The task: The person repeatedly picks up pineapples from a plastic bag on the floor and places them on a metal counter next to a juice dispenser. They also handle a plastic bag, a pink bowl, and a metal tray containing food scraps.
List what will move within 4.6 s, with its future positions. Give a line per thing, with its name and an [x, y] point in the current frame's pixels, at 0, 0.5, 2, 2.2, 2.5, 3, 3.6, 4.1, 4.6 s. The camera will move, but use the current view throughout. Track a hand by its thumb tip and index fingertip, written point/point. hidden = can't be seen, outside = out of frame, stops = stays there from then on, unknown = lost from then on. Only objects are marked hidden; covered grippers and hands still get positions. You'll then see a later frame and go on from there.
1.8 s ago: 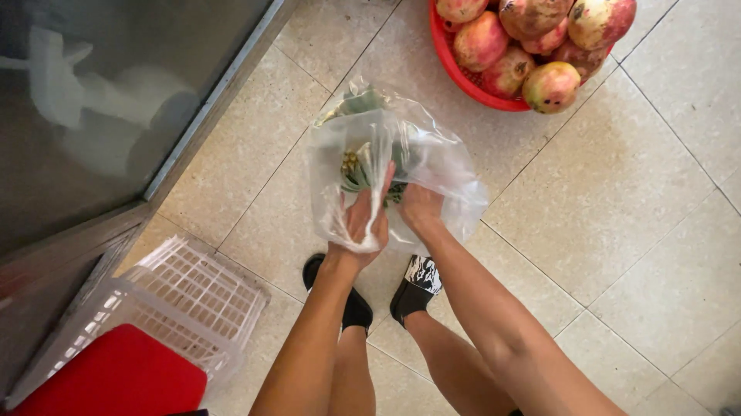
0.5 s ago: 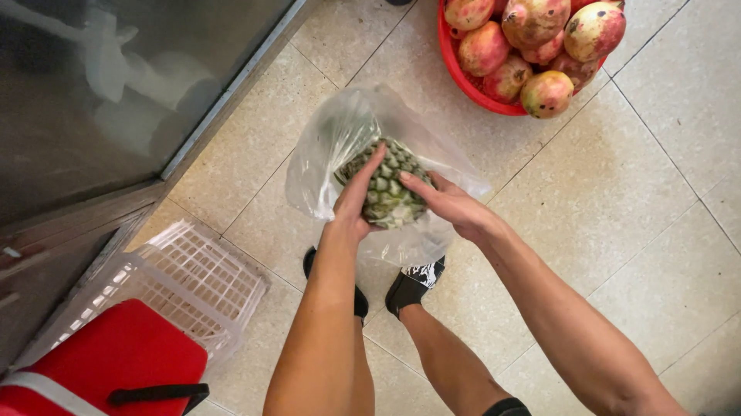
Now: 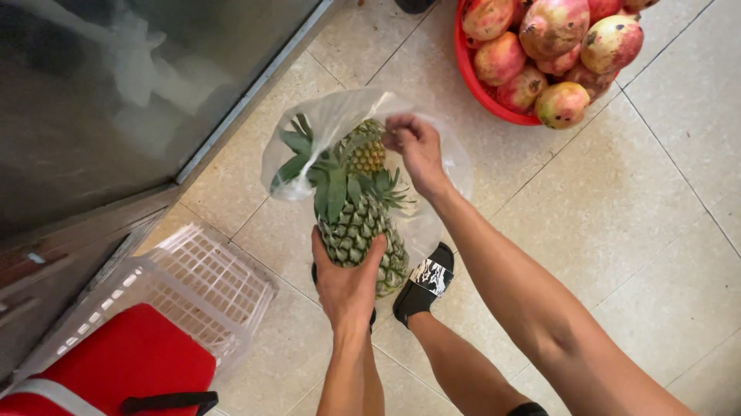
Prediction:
green pineapple: [350, 225] [325, 231] hidden hidden hidden hidden hidden hidden hidden
clear plastic bag: [370, 162] [351, 147] hidden hidden hidden hidden hidden hidden hidden
left hand: [381, 241]/[317, 227] [346, 251]/[287, 219] unknown
right hand: [390, 125]/[382, 117] [345, 145]/[345, 141] unknown

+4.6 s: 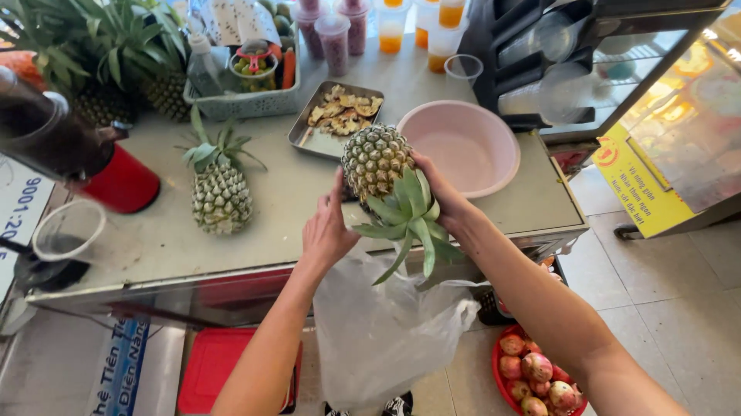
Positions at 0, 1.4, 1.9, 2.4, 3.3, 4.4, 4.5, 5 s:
green pineapple: [220, 192] [220, 192] [220, 192] [190, 206] [178, 218] [205, 183] [201, 170] [160, 95]
yellow-orange pineapple: [381, 169] [242, 212] [188, 78] [174, 73] [104, 96] [105, 104] stops
clear plastic bag: [382, 324] [175, 383] [203, 297] [178, 287] [155, 277] [153, 290] [144, 282] [121, 274]
left hand: [362, 233]/[338, 171] [200, 202]/[239, 211] [199, 159]/[169, 164] [177, 191]/[171, 196] [165, 199]/[150, 209] [199, 184]/[169, 174] [191, 174]/[155, 154] [88, 160]/[97, 164]
right hand: [415, 156]/[388, 162] [266, 202]/[269, 202] [198, 94]/[209, 64] [180, 102]/[194, 52] [116, 129]/[123, 77] [204, 174]/[208, 176] [204, 171]/[206, 157] [150, 121]/[174, 75]

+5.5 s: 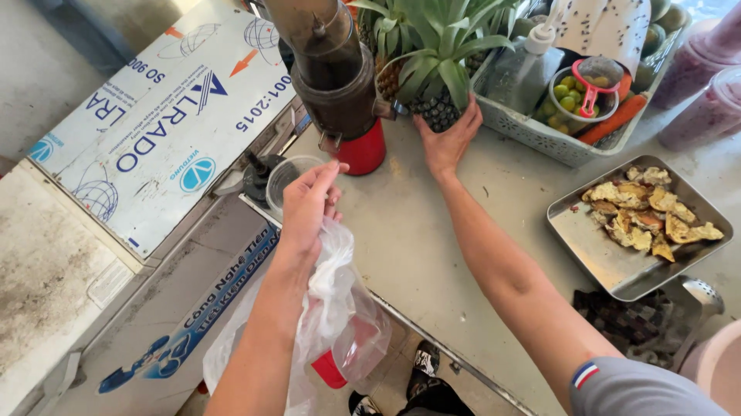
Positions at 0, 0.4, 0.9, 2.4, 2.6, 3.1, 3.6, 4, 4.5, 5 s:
green pineapple: [440, 98] [435, 126] [435, 126] [435, 126] [435, 126] [435, 126] [435, 126] [435, 126] hidden hidden
clear plastic bag: [318, 324] [313, 354] [299, 404] [503, 250] [462, 255] [463, 270] [470, 311] [386, 333] outside outside
left hand: [334, 165]/[346, 170] [338, 167]/[357, 179] outside [466, 263]/[452, 228] [453, 274]/[431, 234] [469, 273]/[439, 209] [511, 331]/[495, 285] [411, 333]/[397, 295] outside outside
right hand: [416, 116]/[472, 91] [394, 310]/[385, 246] [415, 346]/[403, 322] [587, 269]/[590, 262] [541, 275]/[553, 269] [528, 312]/[518, 298] [508, 362]/[500, 334] [520, 331]/[497, 306] outside outside

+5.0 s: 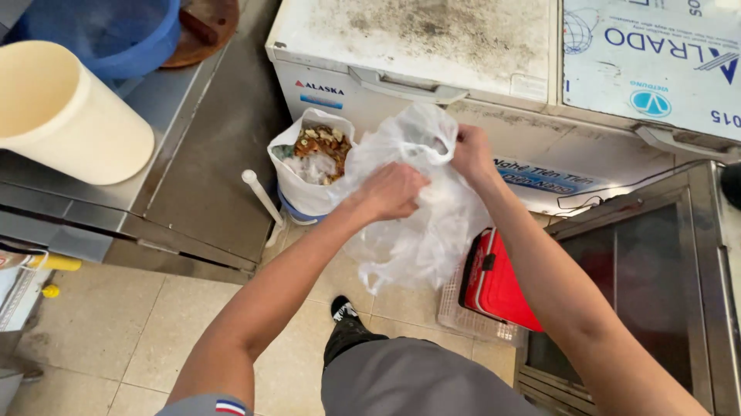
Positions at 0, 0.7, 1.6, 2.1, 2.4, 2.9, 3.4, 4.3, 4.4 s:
clear plastic bag: [411, 202] [308, 86] [306, 91] [322, 106] [315, 98] [311, 80] [322, 75] [362, 70] [358, 73]
left hand: [414, 196]/[422, 179] [271, 80]/[272, 68] [248, 68]/[265, 78] [329, 122]/[318, 117] [289, 140]/[263, 137] [355, 101]/[339, 82] [390, 64]/[374, 35] [311, 89]/[317, 104] [297, 97]/[304, 107]
right hand: [437, 140]/[439, 138] [406, 73]/[389, 74] [332, 94]/[326, 79] [335, 101]/[330, 88] [349, 64]/[353, 48] [308, 106]/[304, 100] [316, 106]/[310, 103] [365, 64]/[352, 61] [379, 47]/[367, 43]

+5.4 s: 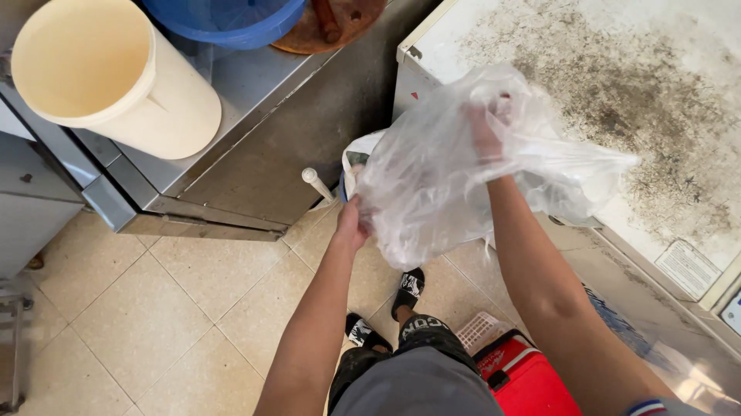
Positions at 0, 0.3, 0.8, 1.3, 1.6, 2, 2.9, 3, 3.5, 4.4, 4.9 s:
clear plastic bag: [463, 168] [460, 163] [469, 160] [458, 152] [445, 164] [457, 174] [458, 212] [462, 213] [485, 208] [444, 229] [455, 268]
left hand: [358, 193]/[372, 194] [339, 184]/[337, 187] [437, 213]/[397, 155] [421, 240]/[418, 248] [433, 226]/[435, 237] [453, 221]/[443, 235] [413, 139]/[424, 142] [419, 146]/[436, 152] [435, 164]/[451, 161] [423, 215]/[405, 174] [407, 152]/[420, 136]
right hand: [488, 98]/[486, 91] [458, 117]/[463, 113] [415, 148]/[412, 139] [489, 92]/[445, 91] [462, 124]/[435, 118] [446, 124]/[423, 115] [452, 121]/[458, 106] [451, 128]/[455, 112] [444, 130]/[469, 122] [419, 143]/[425, 128] [466, 282]/[472, 257]

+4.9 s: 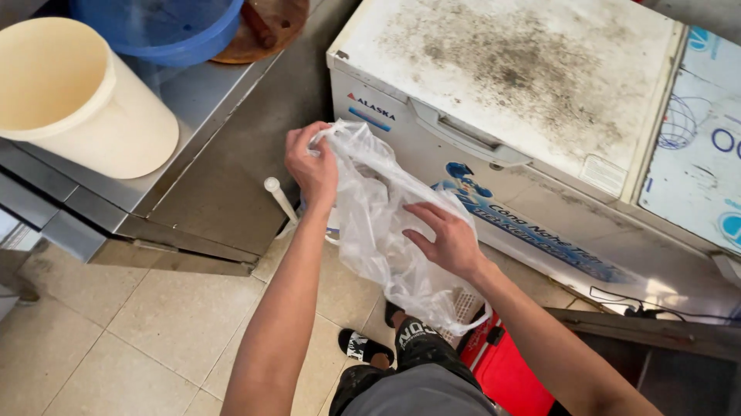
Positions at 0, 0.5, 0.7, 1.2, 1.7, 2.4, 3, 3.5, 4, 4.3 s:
clear plastic bag: [394, 225] [380, 170] [402, 203] [643, 52] [423, 341] outside outside outside hidden hidden
left hand: [322, 143]/[327, 126] [307, 126]/[299, 116] [328, 165]/[315, 154] [360, 52]/[343, 53] [343, 292]/[344, 288] outside outside outside outside unknown
right hand: [407, 234]/[405, 212] [456, 208]/[472, 185] [489, 186]/[466, 196] outside [445, 257]/[433, 255] outside outside outside outside unknown

